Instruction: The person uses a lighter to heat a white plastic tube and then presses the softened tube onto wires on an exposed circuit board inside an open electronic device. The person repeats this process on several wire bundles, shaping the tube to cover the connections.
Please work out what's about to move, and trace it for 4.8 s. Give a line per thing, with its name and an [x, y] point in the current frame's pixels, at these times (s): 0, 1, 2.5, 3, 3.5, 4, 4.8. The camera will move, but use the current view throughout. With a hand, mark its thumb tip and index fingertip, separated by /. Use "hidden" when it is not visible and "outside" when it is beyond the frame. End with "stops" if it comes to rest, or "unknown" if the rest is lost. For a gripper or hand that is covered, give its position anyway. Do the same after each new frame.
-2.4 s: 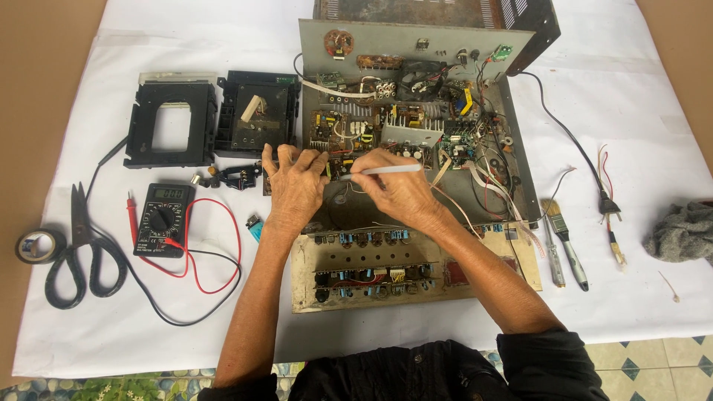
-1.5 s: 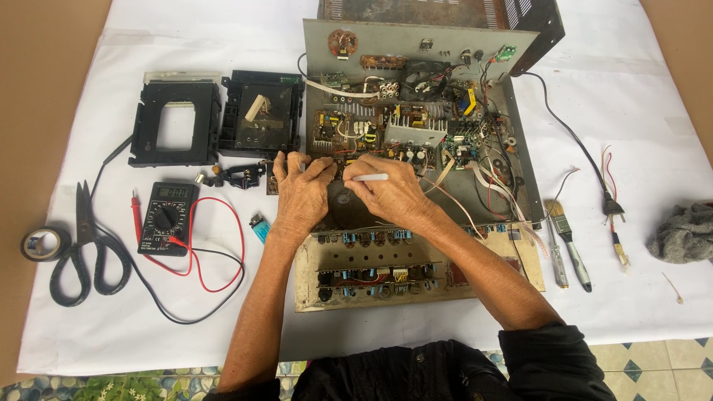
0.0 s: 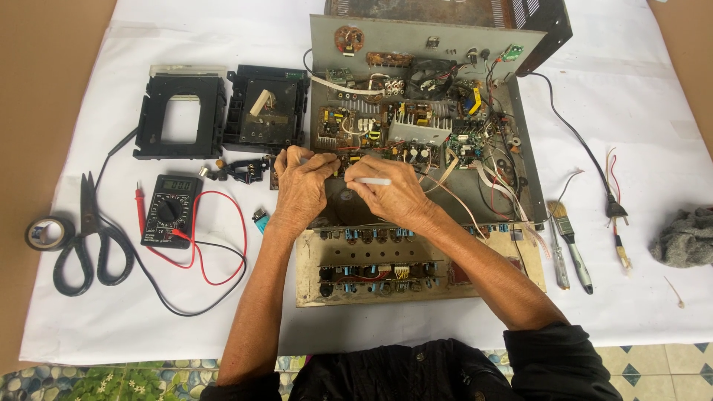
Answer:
translucent white plastic stick: [365, 180] [453, 181] [505, 253] [492, 254] [481, 237] [472, 236] [470, 241]
blue lighter: [262, 222] [262, 222] [265, 240] [272, 240] [270, 254] [336, 261] [347, 254]
left hand: [319, 179]/[339, 166] [314, 176]/[336, 162] [276, 243]/[254, 227] [274, 247]/[266, 227] [279, 241]/[281, 237] [353, 260]/[354, 247] [348, 253]/[366, 243]
right hand: [348, 180]/[349, 182] [425, 186]/[421, 177] [496, 255]/[473, 235] [465, 248]/[459, 235] [471, 232]/[456, 225] [469, 234]/[459, 230] [472, 240]/[457, 235]

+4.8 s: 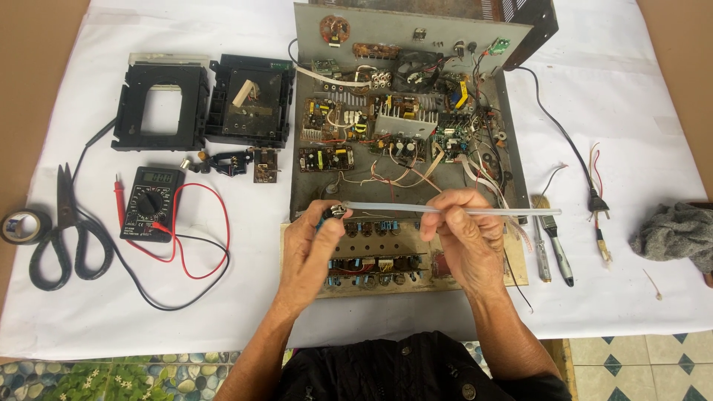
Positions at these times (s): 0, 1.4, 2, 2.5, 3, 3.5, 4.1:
translucent white plastic stick: [451, 211] [436, 196] [435, 198] [436, 199] [435, 198] [431, 197] [447, 179]
blue lighter: [330, 219] [332, 233] [334, 231] [335, 229] [332, 230] [330, 230] [295, 227]
left hand: [331, 220]/[350, 213] [349, 222]/[344, 217] [350, 227]/[337, 211] [352, 223]/[339, 208] [350, 226]/[336, 212] [348, 227]/[333, 212] [323, 217]/[299, 202]
right hand: [453, 209]/[439, 206] [441, 192]/[431, 190] [439, 193]/[429, 191] [439, 194]/[429, 194] [438, 193]/[427, 192] [436, 192]/[425, 192] [456, 174]/[441, 172]

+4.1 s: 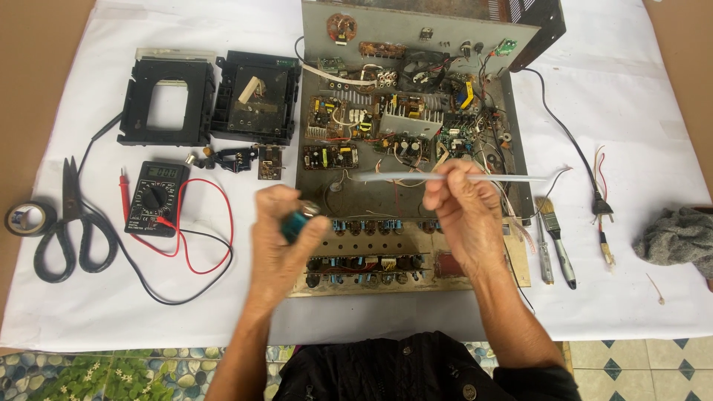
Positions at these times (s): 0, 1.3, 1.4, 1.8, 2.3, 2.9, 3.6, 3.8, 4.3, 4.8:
translucent white plastic stick: [449, 177] [332, 163] [331, 163] [339, 156] [342, 159] [338, 165] stops
left hand: [324, 214]/[301, 199] [281, 191]/[286, 178] [289, 181]/[301, 169] [299, 166]/[321, 163] [303, 164]/[321, 164] [301, 164]/[322, 164] [297, 167]/[324, 164] stops
right hand: [458, 172]/[443, 170] [323, 164]/[322, 161] [324, 164]/[323, 161] [326, 161]/[330, 156] [328, 159]/[332, 158] [331, 164]/[336, 166] [327, 169]/[334, 169] [329, 165]/[340, 167] [327, 166]/[331, 168] [329, 168]/[333, 169]

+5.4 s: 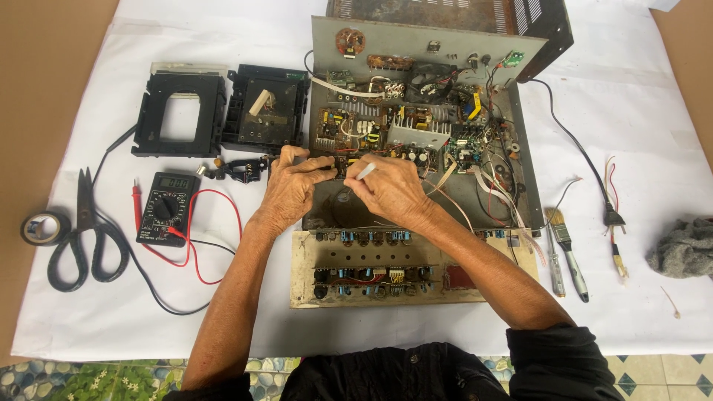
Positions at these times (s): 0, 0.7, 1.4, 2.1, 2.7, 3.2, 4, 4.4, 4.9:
translucent white plastic stick: [362, 174] [379, 101] [350, 98] [351, 106] [339, 105] [348, 108] [385, 120] [391, 124] [405, 130]
left hand: [306, 181]/[334, 171] [320, 185]/[332, 175] stops
right hand: [352, 178]/[356, 182] [359, 116]/[359, 122] [334, 111]/[334, 120] [337, 122]/[342, 125] [322, 120]/[324, 124] [336, 119]/[336, 128] [368, 133]/[370, 143] [374, 136]/[377, 143] [383, 141]/[382, 148]

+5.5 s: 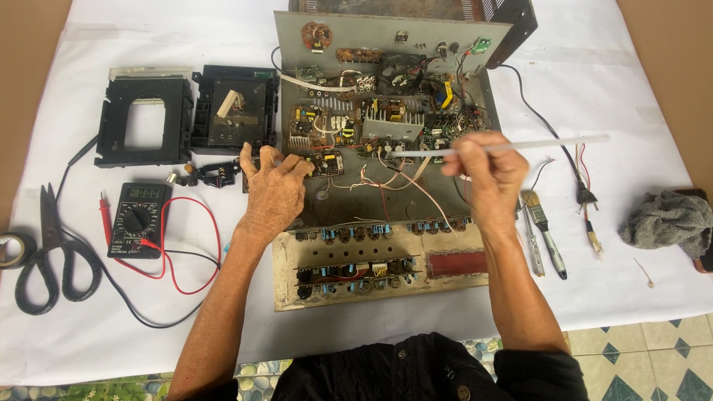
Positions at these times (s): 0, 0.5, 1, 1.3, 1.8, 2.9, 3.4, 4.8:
translucent white plastic stick: [496, 147] [546, 195] [523, 204] [565, 204] [563, 206] [407, 163] [405, 160] [397, 157]
left hand: [297, 185]/[307, 173] [289, 180]/[304, 165] [369, 240]/[379, 221] [409, 249]/[429, 244] [367, 225]/[373, 209] [311, 238]/[315, 224] [318, 209]/[336, 184] [323, 193]/[336, 175]
right hand: [467, 139]/[456, 144] [534, 182]/[520, 184] [501, 192]/[498, 181] [543, 190]/[536, 181] [545, 190]/[544, 189] [392, 168]/[384, 164] [390, 161]/[385, 162] [384, 160]/[380, 162]

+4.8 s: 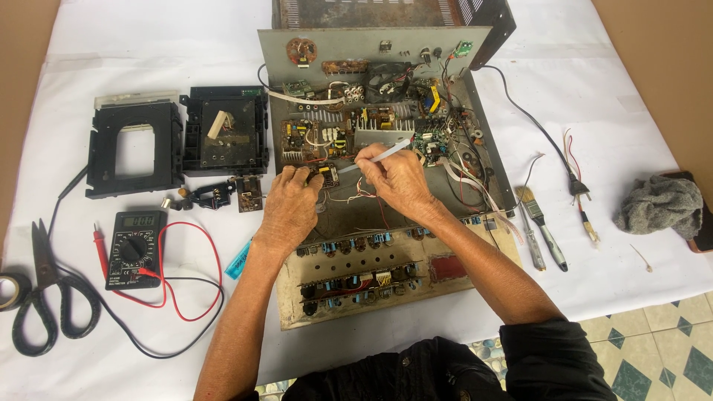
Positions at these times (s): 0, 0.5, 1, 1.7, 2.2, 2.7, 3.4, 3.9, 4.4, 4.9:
translucent white plastic stick: [374, 158] [375, 153] [377, 150] [372, 150] [376, 152] [390, 147] [366, 148] [366, 145] [351, 133] [354, 159]
right hand: [361, 162]/[359, 163] [363, 158]/[360, 162] [363, 153]/[362, 158] [357, 156]/[359, 161] [361, 155]/[362, 160] [373, 150]/[369, 155] [352, 152]/[352, 155] [351, 149]/[351, 154] [358, 127]/[350, 127] [338, 173]/[328, 167]

